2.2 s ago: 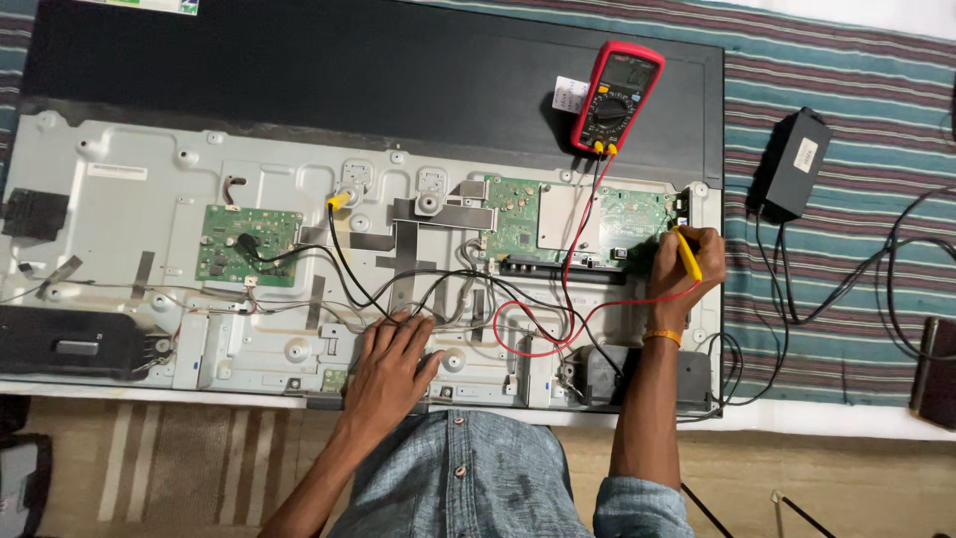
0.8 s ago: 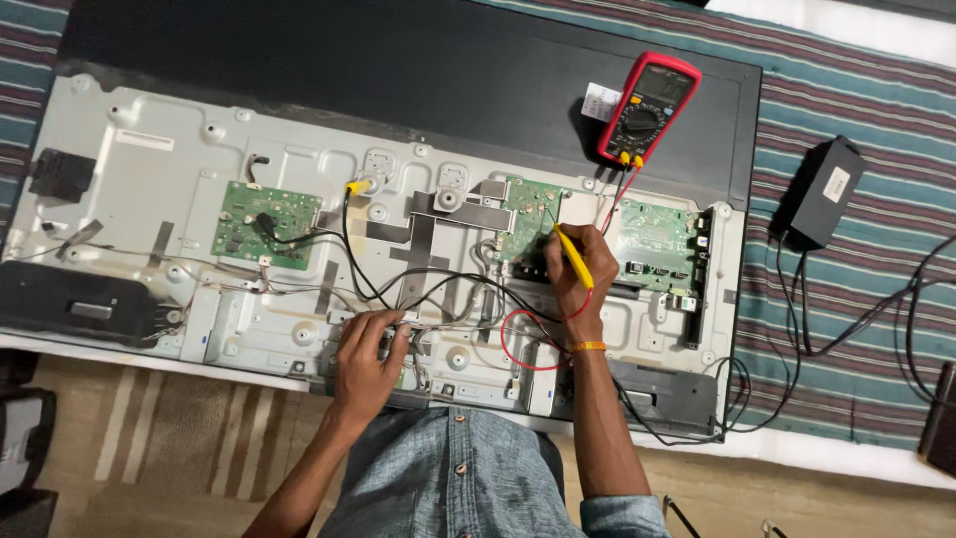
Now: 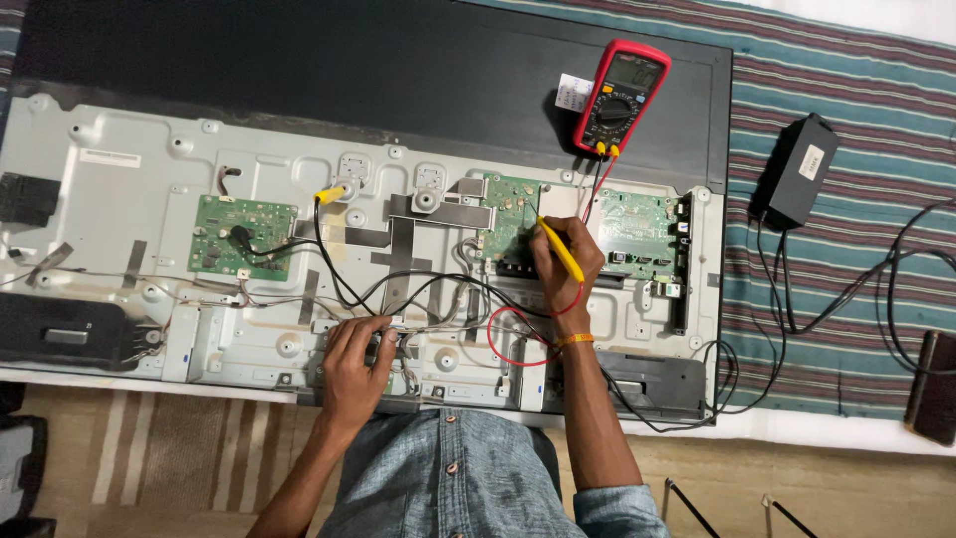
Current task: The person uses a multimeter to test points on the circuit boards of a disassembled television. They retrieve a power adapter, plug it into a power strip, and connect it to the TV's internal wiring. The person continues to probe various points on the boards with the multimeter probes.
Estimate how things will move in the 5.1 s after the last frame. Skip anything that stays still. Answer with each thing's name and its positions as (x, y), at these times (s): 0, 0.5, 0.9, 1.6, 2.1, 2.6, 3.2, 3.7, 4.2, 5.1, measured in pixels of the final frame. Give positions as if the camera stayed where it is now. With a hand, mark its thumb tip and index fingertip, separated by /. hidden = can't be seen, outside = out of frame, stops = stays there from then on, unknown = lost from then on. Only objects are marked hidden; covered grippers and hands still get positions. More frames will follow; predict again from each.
yellow multimeter probe with red lead: (562, 251) (555, 252) (556, 258) (541, 259) (538, 258) (537, 258) (541, 256) (539, 256) (539, 252) (385, 194)
left hand: (390, 334)/(384, 320) (389, 334)/(385, 322) (389, 333)/(384, 321) (389, 332)/(385, 321) (390, 331)/(386, 321) (391, 332)/(387, 324) (390, 332)/(386, 323) (388, 331)/(384, 323) (387, 329)/(383, 321) (369, 323)/(367, 317)
right hand: (541, 228)/(548, 222) (536, 228)/(545, 222) (535, 231)/(543, 226) (515, 239)/(522, 230) (514, 238)/(521, 229) (514, 237)/(521, 230) (517, 236)/(524, 228) (515, 235)/(522, 226) (514, 234)/(521, 226) (341, 210)/(327, 168)

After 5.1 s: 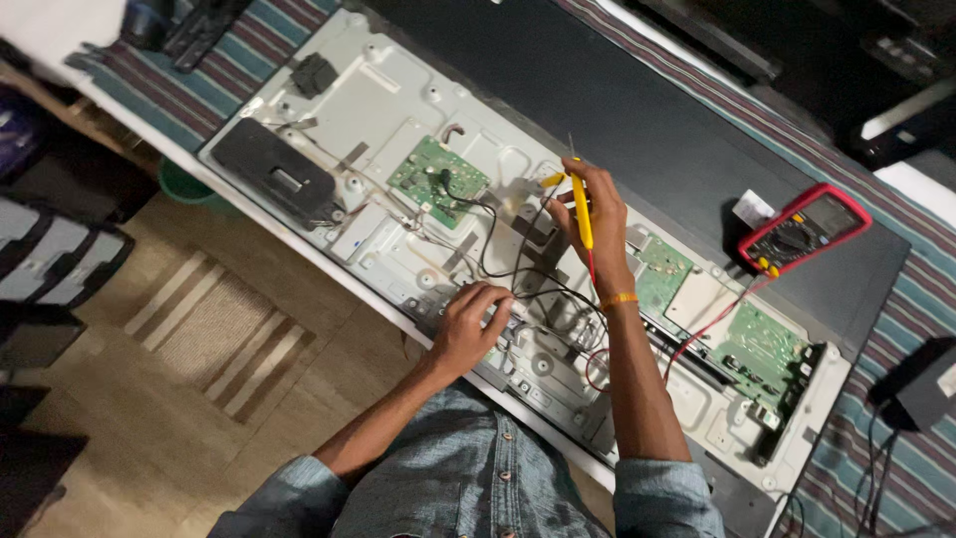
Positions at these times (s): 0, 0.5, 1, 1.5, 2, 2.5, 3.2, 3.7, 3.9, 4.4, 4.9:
yellow multimeter probe with red lead: (581, 211) (663, 301) (751, 468) (731, 469) (735, 462) (724, 443) stops
yellow multimeter probe with black lead: (554, 179) (657, 282) (733, 451) (714, 450) (718, 442) stops
black power adapter plug with cord: (444, 179) (444, 179) (438, 183) (442, 188) (431, 213) (420, 228) (403, 248) stops
piece of beige masking tape: (508, 217) (508, 217) (508, 217) (508, 217) (508, 217) hidden hidden (499, 204) (496, 206) (488, 232) (490, 232)
left hand: (508, 301)/(507, 296) (458, 209)/(449, 199) (452, 177)/(430, 173) (444, 168)/(428, 169) (443, 218)/(425, 199) (522, 213)/(521, 184) (505, 204)/(505, 195) (496, 208)/(501, 194) (497, 207)/(500, 190) (496, 209)/(498, 194) (492, 198)/(490, 186)
right hand: (548, 202)/(563, 166) (643, 260)/(654, 253) (745, 464)/(773, 440) (723, 463)/(758, 440) (736, 460)/(779, 438) (616, 330)/(625, 304) (519, 231)/(527, 215) (508, 216)/(510, 204) (502, 220)/(503, 211) (489, 257)/(490, 250) (478, 267)/(481, 261)

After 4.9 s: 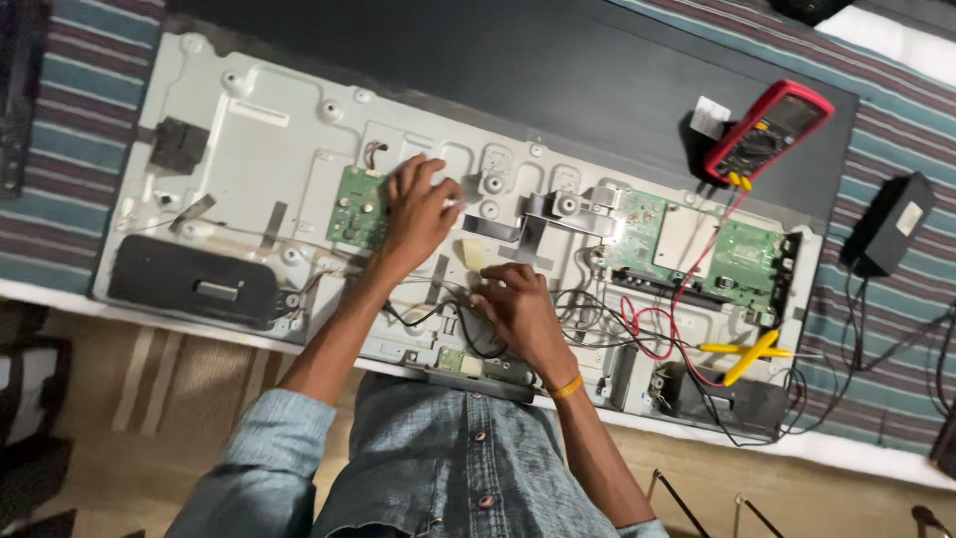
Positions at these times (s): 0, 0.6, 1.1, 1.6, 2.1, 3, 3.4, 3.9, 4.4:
black power adapter plug with cord: (388, 306) (414, 298) (437, 290) (387, 328) stops
left hand: (460, 207)/(453, 196) (545, 254)/(539, 248) (428, 309)/(422, 300) (442, 388)/(425, 383) (405, 328)/(381, 302) (408, 302)/(390, 267) (406, 299)/(388, 266) stops
right hand: (481, 298)/(481, 291) (601, 250)/(603, 243) (454, 292)/(453, 283) (412, 288)/(407, 279) (404, 293)/(398, 278) (399, 289)/(407, 285) (401, 294)/(400, 281) (395, 291)/(402, 283) (397, 295)/(395, 278)

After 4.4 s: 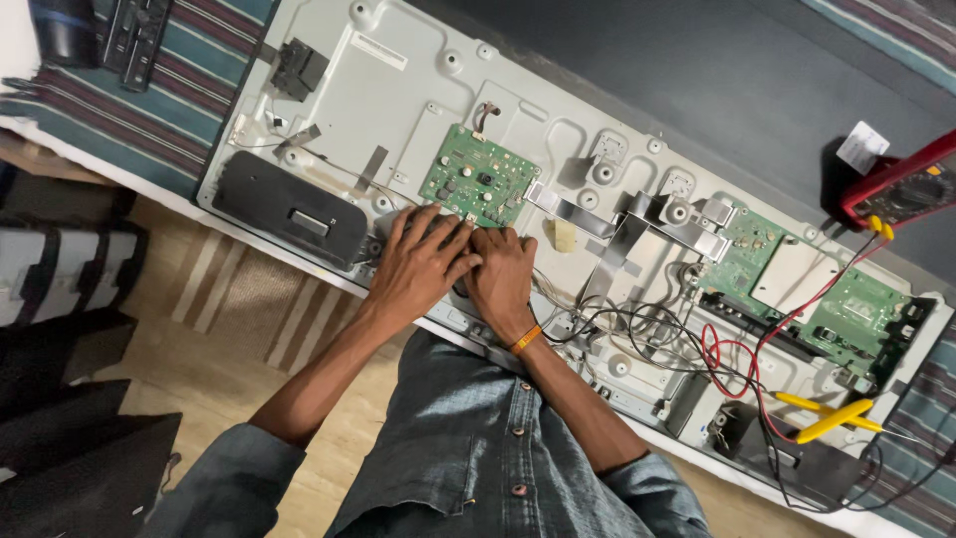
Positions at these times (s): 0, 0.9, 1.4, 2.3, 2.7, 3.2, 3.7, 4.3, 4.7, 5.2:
black power adapter plug with cord: (458, 290) (458, 290) (458, 290) (458, 290) (458, 290) (458, 290) (458, 290) (462, 288) (465, 284) (456, 251)
flat grey ribbon cable: (584, 220) (584, 220) (584, 220) (584, 220) (584, 220) (584, 220) (584, 220) (584, 220) (584, 220) (555, 205)
left hand: (475, 261)/(462, 230) (459, 256)/(461, 231) (448, 257)/(467, 233) (406, 190)/(400, 177) (304, 145)/(299, 138) (316, 152)/(315, 147) (457, 261)/(447, 241) (473, 291)/(449, 276) (478, 293)/(464, 269) (466, 260)/(451, 236)
right hand: (466, 260)/(468, 242) (462, 257)/(472, 250) (466, 266)/(472, 259) (687, 295)/(685, 288) (729, 329)/(729, 322) (877, 410)/(869, 393) (823, 397)/(816, 382) (619, 306)/(617, 299) (610, 286)/(610, 277) (540, 220)/(556, 195)

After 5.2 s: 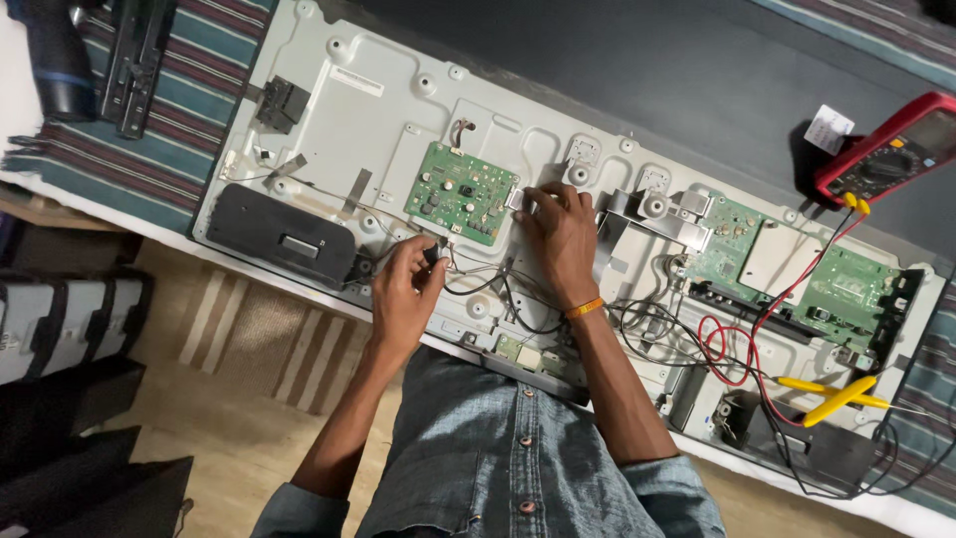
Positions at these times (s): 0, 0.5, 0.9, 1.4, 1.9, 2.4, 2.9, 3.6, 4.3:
black power adapter plug with cord: (433, 254) (435, 251) (435, 248) (435, 249) (437, 252) (441, 253) (441, 233) (468, 199) (472, 205)
flat grey ribbon cable: (530, 202) (526, 199) (526, 190) (527, 201) (529, 205) (526, 201) (523, 198) (577, 227) (577, 227)
left hand: (446, 263)/(429, 241) (446, 261)/(433, 243) (444, 260)/(431, 240) (443, 259)/(431, 240) (446, 262)/(436, 240) (448, 264)/(439, 245) (448, 245)/(436, 223) (470, 204)/(467, 184) (464, 230)/(457, 195)
right hand: (517, 217)/(530, 192) (519, 213)/(528, 188) (520, 208)/(527, 181) (531, 217)/(541, 197) (538, 212)/(538, 202) (526, 198)/(524, 200) (525, 199)/(530, 198) (651, 281)/(649, 272) (881, 379)/(887, 369)

